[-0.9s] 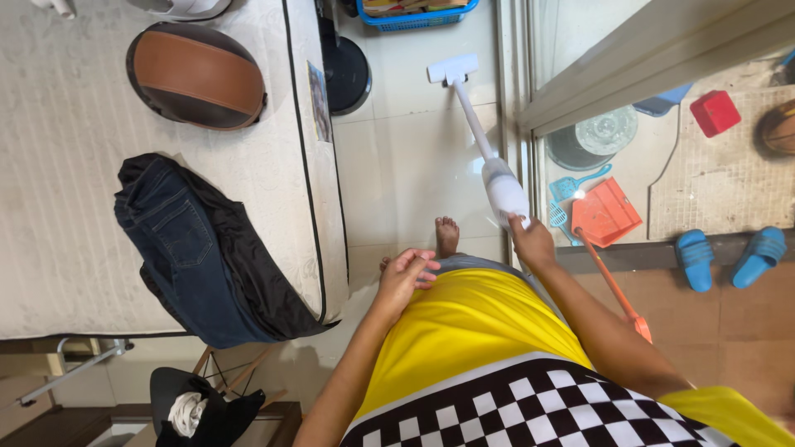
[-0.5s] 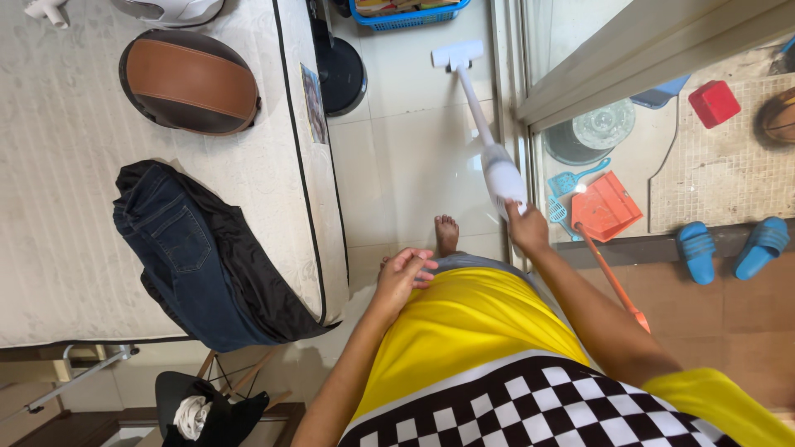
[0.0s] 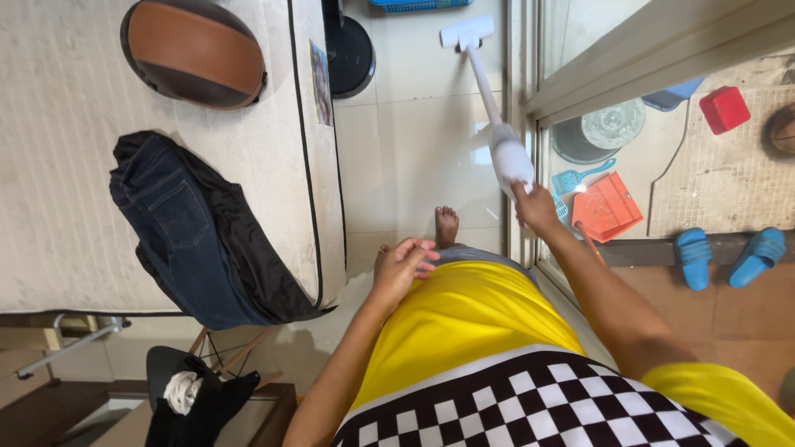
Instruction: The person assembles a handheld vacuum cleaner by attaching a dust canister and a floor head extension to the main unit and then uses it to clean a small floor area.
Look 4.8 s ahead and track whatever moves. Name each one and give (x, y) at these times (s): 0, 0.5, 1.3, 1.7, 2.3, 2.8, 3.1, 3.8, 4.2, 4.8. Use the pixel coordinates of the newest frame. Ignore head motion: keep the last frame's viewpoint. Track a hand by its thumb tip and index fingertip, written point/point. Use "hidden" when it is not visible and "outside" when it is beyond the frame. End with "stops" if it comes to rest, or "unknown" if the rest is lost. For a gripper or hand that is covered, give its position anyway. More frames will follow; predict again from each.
white stick vacuum cleaner: (502, 135) (494, 176) (465, 150) (464, 166) (447, 157) (463, 231) (455, 229) (396, 164) (408, 155) (439, 177)
left hand: (425, 244)/(433, 246) (429, 243)/(437, 243) (437, 240)/(442, 235) (440, 243)/(442, 237) (418, 277)/(423, 269) (424, 331)/(432, 319) (422, 333)/(430, 321) (435, 270)/(441, 263) (441, 263)/(447, 260) (434, 263)/(438, 262)
right hand: (513, 181)/(519, 199) (518, 223)/(527, 237) (490, 191)/(505, 207) (494, 208)/(507, 220) (477, 191)/(485, 201) (512, 262)/(522, 267) (506, 255)/(513, 257) (438, 173)/(458, 177) (454, 169)/(469, 172) (485, 212)/(492, 194)

